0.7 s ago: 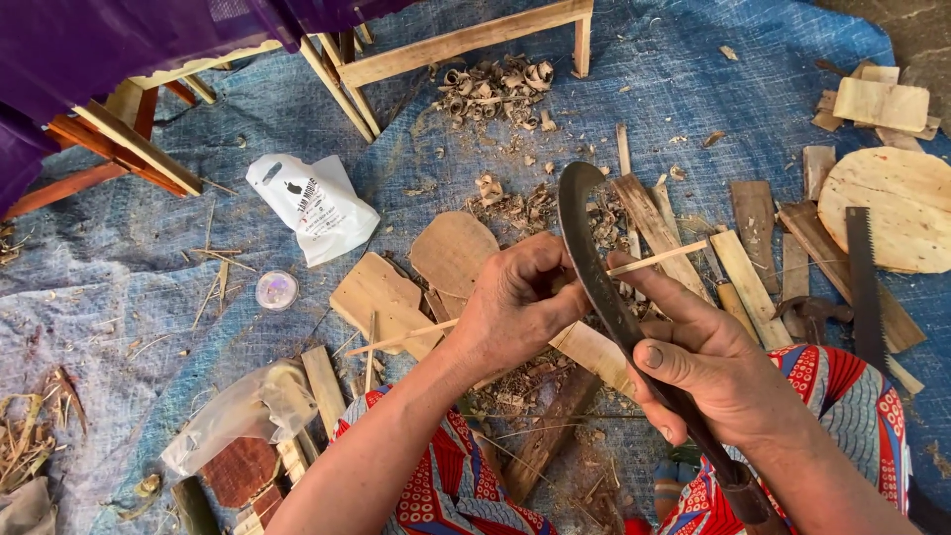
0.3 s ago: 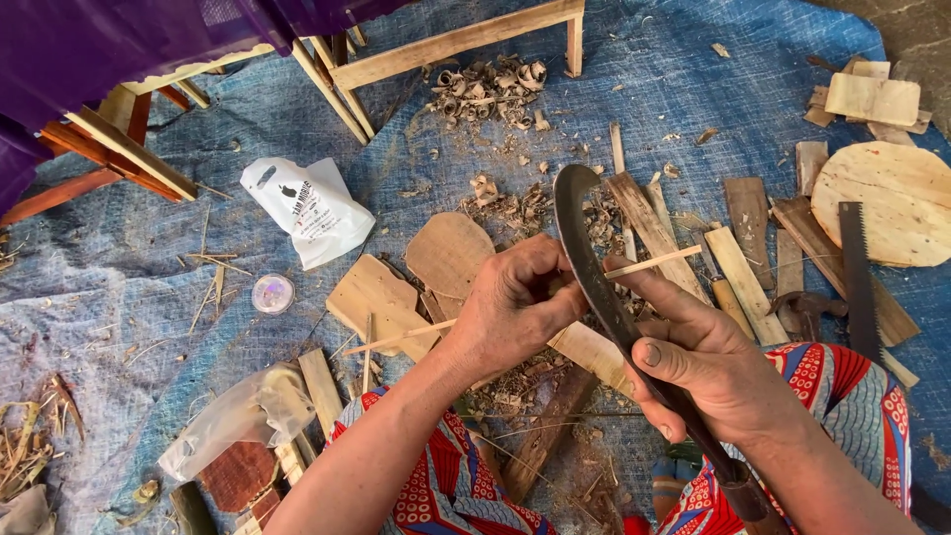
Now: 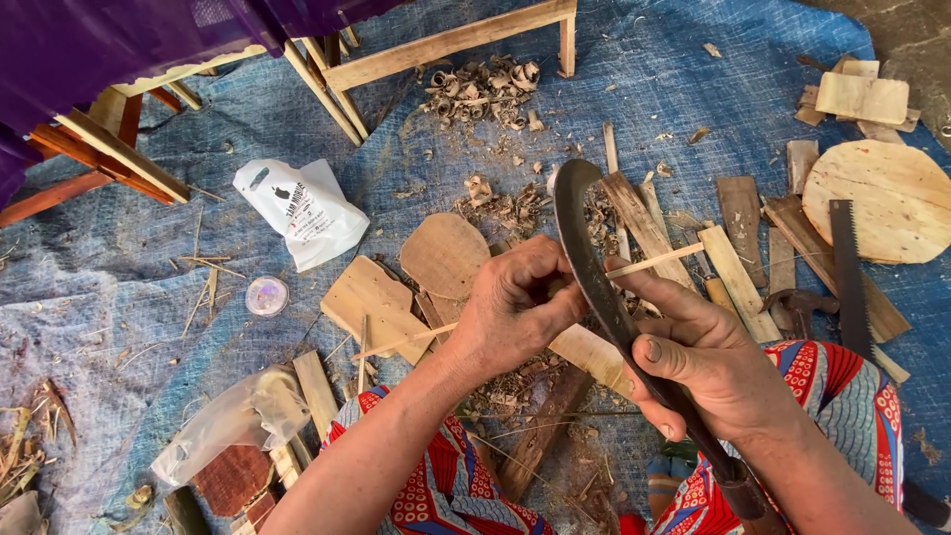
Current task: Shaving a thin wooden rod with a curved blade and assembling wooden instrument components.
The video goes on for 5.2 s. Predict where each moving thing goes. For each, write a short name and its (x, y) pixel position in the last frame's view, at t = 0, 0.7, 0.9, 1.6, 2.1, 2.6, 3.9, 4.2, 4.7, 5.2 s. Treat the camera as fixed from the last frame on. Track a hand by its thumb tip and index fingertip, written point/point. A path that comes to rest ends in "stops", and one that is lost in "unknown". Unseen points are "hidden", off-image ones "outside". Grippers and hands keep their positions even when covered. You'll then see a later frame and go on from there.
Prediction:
curved blade knife: (635, 343) (636, 344) (636, 345) (639, 347) (640, 349) (640, 348) (652, 348) (656, 350) (723, 344) (633, 366)
thin wooden rod: (528, 300) (528, 310) (525, 312) (532, 314) (536, 319) (541, 322) (537, 325) (541, 331) (502, 304) (547, 322)
left hand: (586, 298)/(583, 296) (596, 304)/(615, 282) (593, 305)/(612, 290) (599, 309)/(625, 287) (606, 323)/(618, 321) (605, 333)/(621, 325) (618, 329)/(631, 314) (617, 336)/(634, 321) (587, 286)/(593, 269) (609, 323)/(627, 299)
right hand: (646, 345)/(612, 274) (653, 347)/(628, 289) (652, 349)/(630, 295) (655, 355)/(633, 292) (659, 357)/(638, 305) (659, 359)/(638, 306) (668, 348)/(655, 306) (672, 345)/(680, 330) (750, 339)/(643, 256) (654, 393)/(632, 283)

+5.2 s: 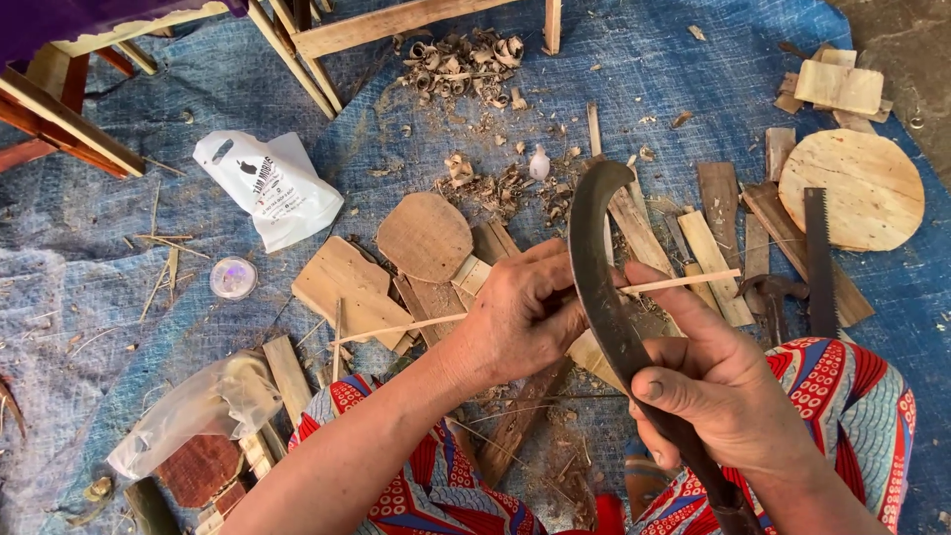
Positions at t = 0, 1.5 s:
curved blade knife: (624, 351) (652, 348)
thin wooden rod: (536, 306) (552, 330)
left hand: (599, 307)/(618, 283) (623, 337)/(643, 317)
right hand: (647, 378)/(624, 266) (682, 371)/(655, 303)

